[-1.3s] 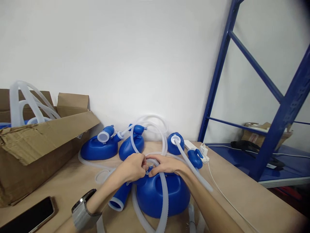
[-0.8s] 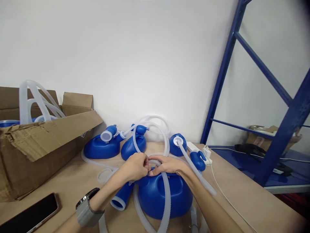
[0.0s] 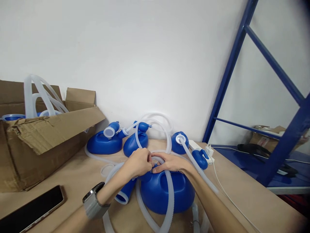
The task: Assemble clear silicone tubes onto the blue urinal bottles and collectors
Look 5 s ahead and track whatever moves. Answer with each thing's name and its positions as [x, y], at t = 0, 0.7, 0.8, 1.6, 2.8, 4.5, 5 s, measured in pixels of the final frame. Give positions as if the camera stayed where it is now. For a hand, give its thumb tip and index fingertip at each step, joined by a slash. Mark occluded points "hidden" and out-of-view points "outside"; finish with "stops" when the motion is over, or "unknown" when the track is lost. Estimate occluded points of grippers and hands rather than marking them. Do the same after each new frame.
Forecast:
large blue urinal bottle: [167, 191] [170, 193] [177, 185] stops
clear corrugated tube: [171, 194] [168, 186] [171, 181] [176, 177] [172, 163] [167, 175] [169, 170]
blue collector with handle: [126, 190] [126, 190] [126, 190] [126, 190] [126, 190] [138, 178] [136, 171]
left hand: [150, 164]/[150, 166] [144, 158]/[139, 155] [128, 151]/[124, 155] [115, 175]/[112, 169] [122, 135]/[122, 131] [135, 189]/[134, 189] [130, 171]/[131, 173]
right hand: [152, 173]/[145, 158] [156, 165]/[148, 153] [158, 156]/[152, 145] [186, 126]/[185, 120] [157, 220]/[148, 212] [208, 118]/[209, 115] [197, 117]/[195, 115]

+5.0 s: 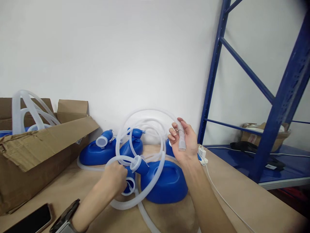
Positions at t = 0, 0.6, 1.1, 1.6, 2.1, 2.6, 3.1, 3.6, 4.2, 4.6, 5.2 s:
clear corrugated tube: [158, 175] [150, 185] [143, 191] [138, 203] [138, 202] [137, 188] [141, 193] [142, 192] [143, 194] [144, 193] [148, 187]
blue collector with handle: [129, 179] [123, 155] [135, 150] [135, 162] [137, 161] [122, 150] [127, 147] [135, 147] [138, 153] [130, 149] [130, 144]
translucent lid with strap: hidden [71, 159] [103, 142] [107, 152] [110, 152] [98, 142] [110, 146] [118, 147] [113, 148] [109, 149] [103, 141]
left hand: [122, 179]/[124, 182] [107, 145]/[101, 158] [113, 127]/[120, 132] [116, 211]/[131, 133] [90, 154]/[134, 135] [107, 128]/[111, 139] [127, 139]/[130, 135] [127, 142]/[132, 144] [130, 144]/[135, 144] [132, 149]/[126, 141] [124, 133]/[114, 136]
right hand: [180, 122]/[179, 120] [160, 129]/[141, 126] [143, 150]/[137, 128] [143, 149]/[129, 135] [143, 145]/[130, 137] [140, 141]/[138, 131] [130, 150]/[138, 131] [133, 149]/[140, 129] [138, 151]/[146, 130] [146, 136]/[143, 126] [171, 125]/[171, 128]

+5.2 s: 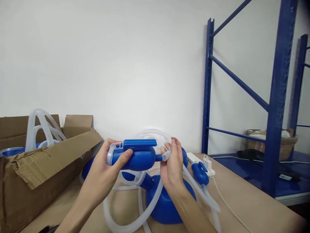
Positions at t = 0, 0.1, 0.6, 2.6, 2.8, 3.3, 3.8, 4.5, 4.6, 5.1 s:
clear corrugated tube: [154, 203] [155, 201] [157, 203] [168, 200] [168, 202] [173, 203] [174, 204] [175, 205] [177, 205] [179, 204]
blue collector with handle: [135, 157] [134, 157] [135, 159] [129, 166] [120, 159] [114, 158] [116, 158] [116, 156] [108, 147] [110, 151]
translucent lid with strap: [111, 155] [110, 155] [107, 157] [98, 186] [85, 170] [79, 164] [81, 162] [81, 160] [73, 155] [73, 157]
left hand: [130, 147]/[120, 150] [130, 147]/[119, 150] [126, 146]/[116, 155] [125, 176]/[113, 160] [123, 169]/[108, 147] [116, 166]/[105, 144] [122, 168]/[103, 146] [120, 165]/[105, 142] [113, 154]/[95, 136] [114, 158]/[97, 138]
right hand: [172, 137]/[172, 140] [177, 136]/[174, 140] [182, 137]/[178, 146] [163, 147]/[157, 142] [163, 148]/[157, 139] [155, 153]/[152, 152] [153, 154]/[148, 154] [147, 160]/[143, 148] [159, 157]/[153, 143] [150, 148]/[146, 156]

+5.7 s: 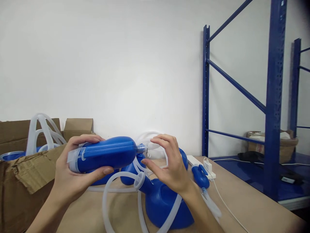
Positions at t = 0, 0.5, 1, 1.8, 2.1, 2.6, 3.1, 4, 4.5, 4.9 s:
large blue urinal bottle: [170, 205] [170, 205] [170, 205] [170, 205] [170, 205] [170, 205] [170, 205] [170, 205] [170, 202] [169, 198]
clear corrugated tube: [175, 208] [175, 208] [173, 208] [172, 210] [173, 210] [173, 212] [173, 212] [173, 207] [179, 208] [160, 198]
blue collector with handle: [108, 155] [108, 154] [110, 155] [110, 155] [109, 155] [113, 155] [113, 155] [103, 144] [112, 150] [136, 172]
translucent lid with strap: [73, 161] [75, 160] [76, 160] [79, 159] [78, 160] [83, 161] [84, 162] [75, 154] [87, 154] [117, 174]
left hand: [111, 161]/[96, 142] [110, 160]/[96, 143] [111, 160]/[98, 142] [112, 159]/[99, 144] [111, 160]/[98, 144] [114, 160]/[101, 144] [116, 161]/[103, 145] [110, 148]/[90, 137] [108, 153]/[105, 140] [122, 176]/[135, 160]
right hand: [144, 158]/[151, 142] [148, 153]/[137, 161] [145, 153]/[143, 167] [144, 152]/[146, 167] [144, 152]/[146, 167] [142, 152]/[144, 167] [142, 150]/[144, 165] [144, 164]/[142, 160] [175, 189]/[170, 179] [161, 176]/[164, 176]

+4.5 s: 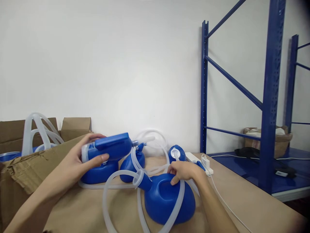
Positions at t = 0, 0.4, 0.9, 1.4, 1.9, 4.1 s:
large blue urinal bottle: [170, 198] [168, 194] [153, 183] [149, 191] [168, 151] [242, 185]
clear corrugated tube: [178, 203] [160, 194] [145, 196] [137, 186] [155, 150] [249, 173]
blue collector with handle: [110, 148] [135, 170] [137, 157] [129, 150] [159, 127] [232, 156]
translucent lid with strap: [85, 153] [117, 172] [122, 162] [116, 169] [145, 137] [215, 155]
left hand: [107, 151]/[104, 139] [122, 174]/[134, 158] [120, 160]/[137, 151] [124, 160]/[138, 157] [126, 157]/[137, 144] [123, 188]/[126, 172]
right hand: [174, 186]/[169, 176] [161, 173]/[163, 173] [147, 168]/[150, 158] [139, 166]/[142, 159] [166, 137]/[169, 136] [191, 170]/[196, 161]

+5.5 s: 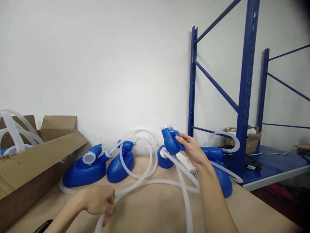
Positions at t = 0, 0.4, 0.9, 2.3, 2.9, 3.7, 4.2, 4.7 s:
blue collector with handle: [171, 141] [156, 139] [136, 154] [127, 160] [140, 164] [139, 165] [134, 163] [145, 154]
clear corrugated tube: [183, 184] [175, 187] [164, 191] [161, 195] [171, 187] [171, 188] [172, 186] [173, 185]
translucent lid with strap: [166, 127] [147, 124] [116, 143] [100, 160] [83, 212] [71, 216] stops
white silicone rim ring: hidden hidden hidden [112, 150] [125, 161] [124, 161] [118, 160] [105, 182]
left hand: [114, 213]/outside [120, 210]/[129, 193] [124, 152]/[122, 130] [102, 135]/[105, 143] [100, 206]/[101, 201] [127, 164]/[122, 166] [121, 163]/[115, 163] [104, 191]/[104, 184]
right hand: [175, 136]/[174, 137] [162, 132]/[161, 133] [134, 156]/[136, 156] [127, 160]/[135, 160] [139, 168]/[148, 163] [137, 166]/[142, 162] [131, 174]/[134, 157] [142, 162]/[146, 148]

